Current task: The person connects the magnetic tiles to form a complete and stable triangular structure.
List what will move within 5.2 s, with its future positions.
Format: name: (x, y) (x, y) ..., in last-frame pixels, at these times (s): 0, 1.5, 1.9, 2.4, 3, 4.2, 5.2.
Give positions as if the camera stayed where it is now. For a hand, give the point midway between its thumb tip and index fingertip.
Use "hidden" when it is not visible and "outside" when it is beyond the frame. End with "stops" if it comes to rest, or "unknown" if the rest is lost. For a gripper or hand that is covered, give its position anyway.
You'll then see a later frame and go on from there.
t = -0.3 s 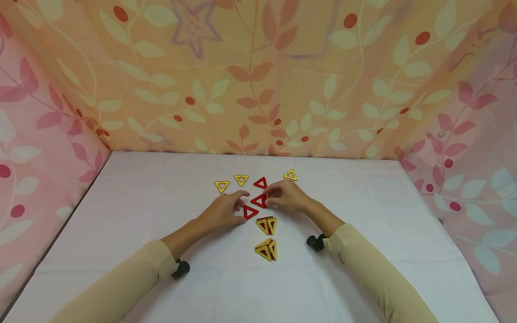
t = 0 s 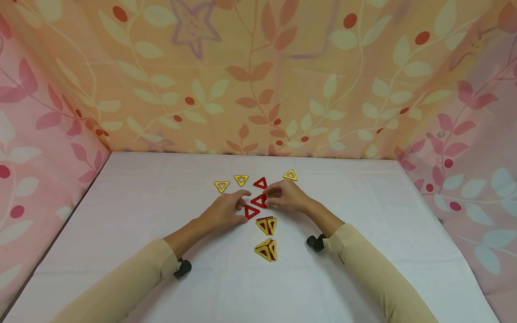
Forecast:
red and yellow triangular magnetic tile: (251, 212) (255, 208) (256, 205) stops
left hand: (249, 209) (252, 205) (253, 202) (256, 198) stops

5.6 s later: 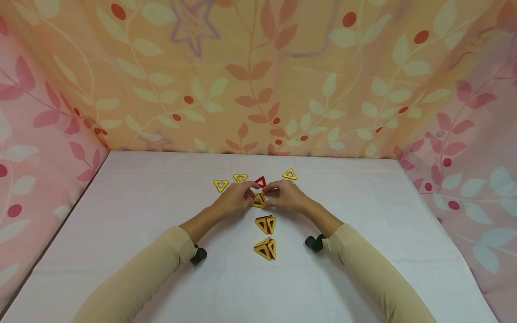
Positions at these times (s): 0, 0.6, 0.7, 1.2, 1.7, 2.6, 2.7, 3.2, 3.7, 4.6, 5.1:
red and yellow triangular magnetic tile: hidden hidden hidden (223, 200) (225, 201) (238, 200) (239, 200) (241, 200) (244, 201) stops
left hand: (255, 196) (254, 196) (253, 195) (222, 189) (223, 195) (237, 194) (237, 194) (240, 194) (242, 194) stops

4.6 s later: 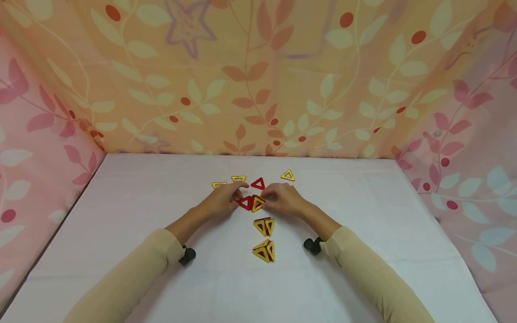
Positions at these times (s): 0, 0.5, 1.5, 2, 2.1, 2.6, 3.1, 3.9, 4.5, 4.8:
left hand: (242, 197) (244, 194) (250, 192) (254, 192) (254, 192) (255, 193) (253, 195) (254, 201) (251, 202) (241, 189)

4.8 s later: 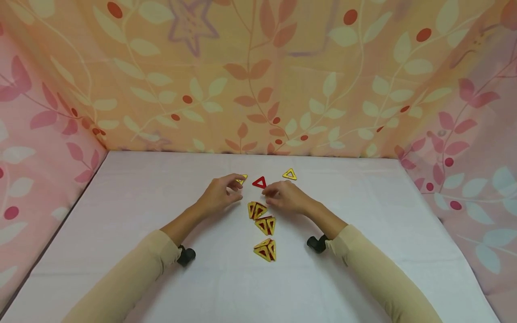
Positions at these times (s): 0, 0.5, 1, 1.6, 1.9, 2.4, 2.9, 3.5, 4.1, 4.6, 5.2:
left hand: (242, 188) (234, 175) (233, 175) (236, 175) (237, 175) (241, 175) (242, 175) (248, 177) stops
right hand: (262, 200) (265, 185) (264, 184) stops

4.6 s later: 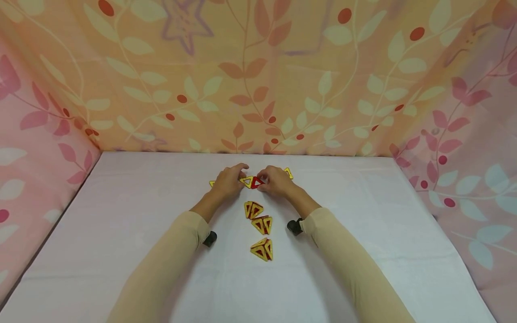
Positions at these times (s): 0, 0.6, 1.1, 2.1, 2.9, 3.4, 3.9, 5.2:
right hand: (256, 184) (256, 184) (256, 184) (256, 184) (256, 184) (261, 180) (287, 167) (288, 172)

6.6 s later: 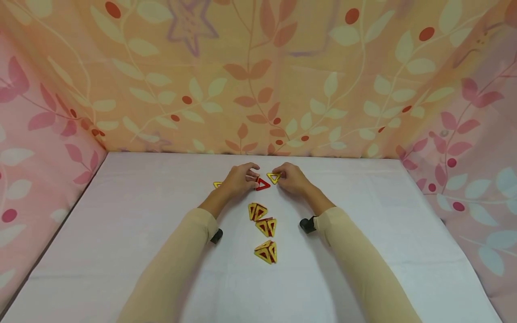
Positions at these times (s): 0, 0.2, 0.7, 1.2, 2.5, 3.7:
yellow triangular magnetic tile: (274, 178) (272, 178) (270, 178) (268, 180) (266, 178) (263, 180)
right hand: (275, 177) (274, 177) (272, 177) (270, 178) (266, 178) (264, 181)

